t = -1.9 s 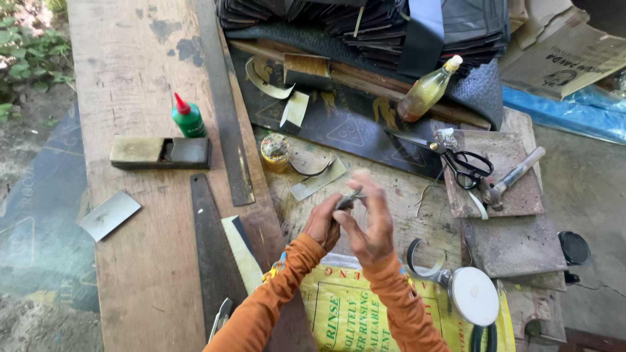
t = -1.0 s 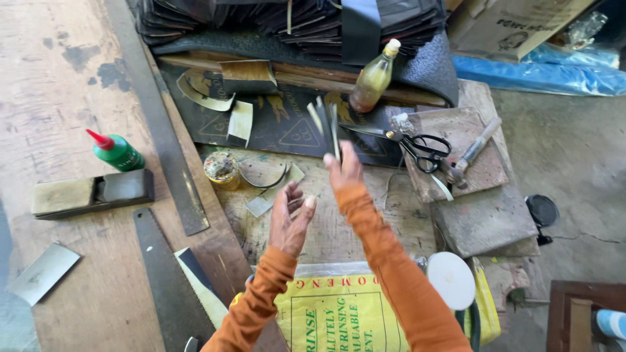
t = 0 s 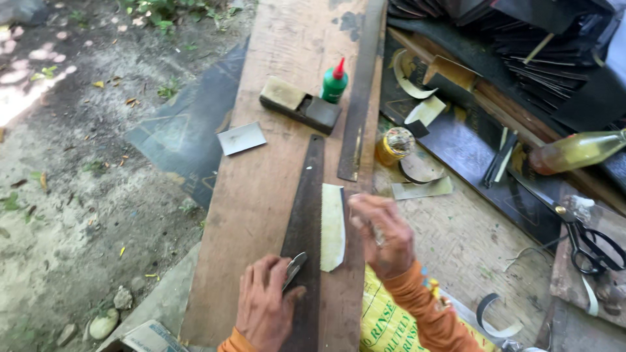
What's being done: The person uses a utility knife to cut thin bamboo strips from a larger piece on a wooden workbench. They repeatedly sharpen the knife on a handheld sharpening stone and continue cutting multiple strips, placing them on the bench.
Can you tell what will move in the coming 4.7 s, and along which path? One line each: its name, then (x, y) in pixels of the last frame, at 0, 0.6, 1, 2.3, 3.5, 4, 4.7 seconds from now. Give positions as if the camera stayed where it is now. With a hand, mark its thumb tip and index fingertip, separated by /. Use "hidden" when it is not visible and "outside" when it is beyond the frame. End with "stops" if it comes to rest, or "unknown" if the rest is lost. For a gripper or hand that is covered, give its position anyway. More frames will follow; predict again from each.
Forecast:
metal utility knife: (292, 269) (275, 266) (271, 286) (252, 342) outside outside outside
dark tapered saw blade: (305, 240) (305, 240) (305, 240) (309, 271) (298, 270) (294, 269) (288, 266)
large pale bamboo sheet: (333, 227) (333, 227) (333, 227) (334, 219) (309, 218) (305, 209) (322, 208)
left hand: (301, 295)/(292, 266) (270, 284)/(264, 276) (270, 298)/(266, 287) (263, 344)/(254, 332) (253, 351)/(250, 346) outside (253, 348)/(248, 346)
right hand: (359, 218)/(358, 202) (403, 259)/(440, 220) (405, 256)/(426, 221) (325, 247)/(333, 229) (306, 208)/(300, 186) (294, 205)/(298, 181) (277, 215)/(275, 192)

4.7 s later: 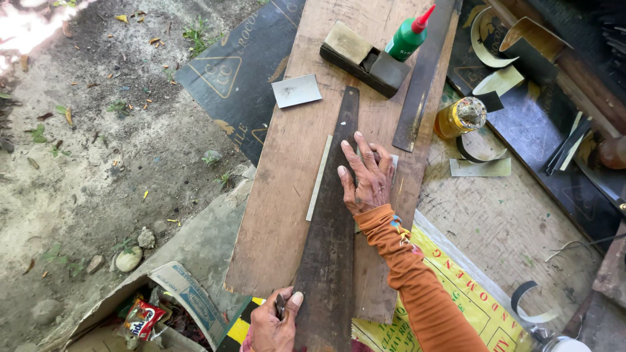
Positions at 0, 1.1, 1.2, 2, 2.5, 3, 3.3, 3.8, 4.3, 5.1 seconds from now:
metal utility knife: (280, 305) (271, 320) (270, 319) (265, 322) (266, 320) (265, 322) (220, 283) (322, 144) stops
dark tapered saw blade: (331, 225) (330, 225) (328, 226) (327, 225) (327, 225) (325, 225) (326, 226) (329, 215) (331, 207) (330, 206)
left hand: (297, 297)/(290, 294) (289, 306)/(283, 321) (287, 307)/(283, 319) (287, 308)/(282, 318) (285, 306)/(281, 317) (284, 308)/(281, 320) (239, 282)/(219, 269) (323, 144)/(320, 147) (328, 149)/(331, 152) (325, 144)/(322, 151)
right hand: (342, 170)/(345, 145) (340, 169)/(342, 142) (339, 170)/(341, 142) (340, 170)/(342, 141) (335, 173)/(343, 141) (320, 201)/(341, 141) (318, 214)/(341, 143) (324, 215)/(342, 144) stops

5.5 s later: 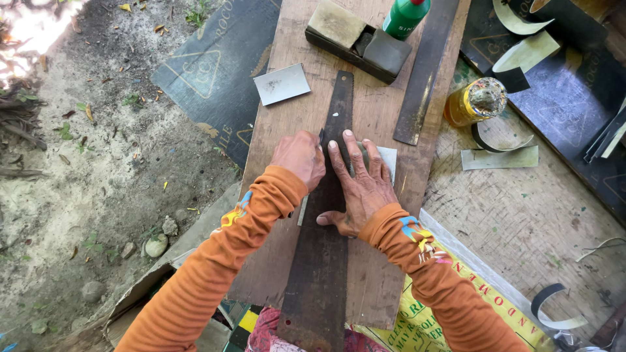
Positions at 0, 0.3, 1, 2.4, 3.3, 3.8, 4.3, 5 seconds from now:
metal utility knife: (321, 139) (322, 139) (298, 233) (371, 86) (368, 74) (374, 83) (372, 82) (371, 79)
left hand: (318, 145)/(316, 147) (319, 151)/(316, 149) (292, 253)/(293, 252) (359, 94)/(367, 68) (362, 76)/(361, 77) (363, 94)/(362, 85) (362, 82)/(363, 79) (362, 83)/(361, 83)

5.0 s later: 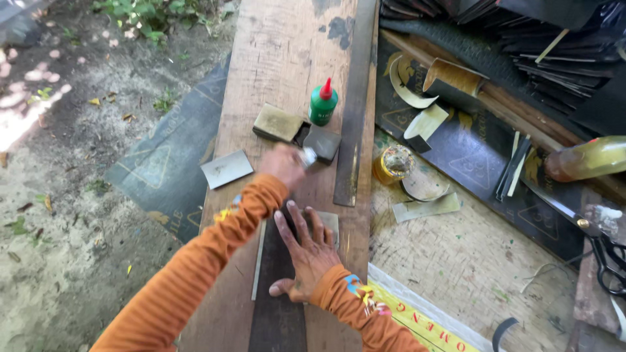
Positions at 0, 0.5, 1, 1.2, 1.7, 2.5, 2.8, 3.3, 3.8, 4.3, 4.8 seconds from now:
metal utility knife: (307, 156) (310, 160) (240, 198) (237, 202) (212, 189) (217, 182) (202, 175) (211, 172) (261, 224) (264, 214) (269, 217)
left hand: (300, 161)/(300, 160) (299, 168)/(301, 163) (233, 203)/(235, 217) (230, 213)/(226, 214) (210, 187)/(210, 198) (211, 190)/(211, 187) (204, 185)/(205, 187) (211, 179)/(217, 183) (261, 230)/(268, 226) (262, 218)/(264, 222) (268, 224)/(268, 223)
right hand: (273, 293)/(279, 215) (273, 293)/(282, 222) (275, 292)/(281, 213) (274, 292)/(279, 214) (274, 266)/(269, 206) (277, 246)/(247, 172) (275, 248)/(248, 173) (273, 264)/(271, 212) (280, 297)/(274, 216) stops

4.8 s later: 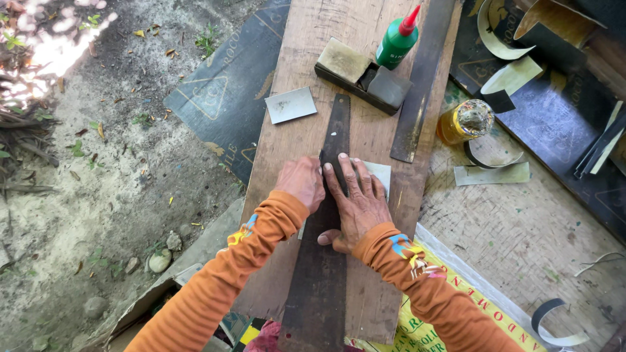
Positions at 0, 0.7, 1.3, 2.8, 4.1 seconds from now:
metal utility knife: (320, 163) (307, 222) (287, 238) (319, 169) (317, 161)
left hand: (318, 170)/(317, 169) (303, 230)/(305, 229) (287, 249)/(296, 239) (315, 179)/(317, 175) (316, 165)/(322, 167)

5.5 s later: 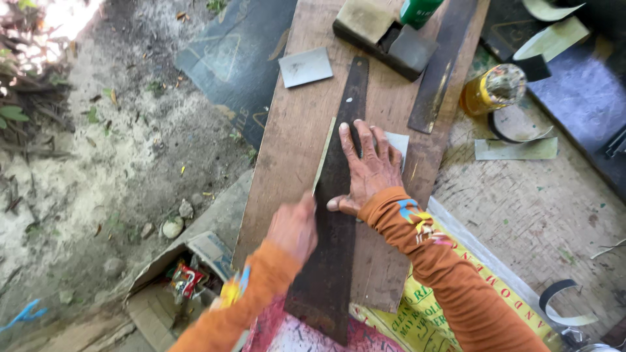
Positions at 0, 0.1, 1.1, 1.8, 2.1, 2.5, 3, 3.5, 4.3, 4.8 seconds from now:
metal utility knife: (313, 197) (306, 219) (287, 200) (328, 135) (329, 134) (330, 132) (324, 120) (295, 132) (327, 137) (332, 131)
left hand: (310, 209)/(311, 206) (303, 231)/(306, 223) (305, 204)/(288, 207) (329, 144)/(336, 137) (330, 141)/(339, 143) (328, 142)/(330, 144) (327, 131)/(326, 134) (308, 147)/(292, 134) (330, 145)/(333, 146) (330, 143)/(327, 145)

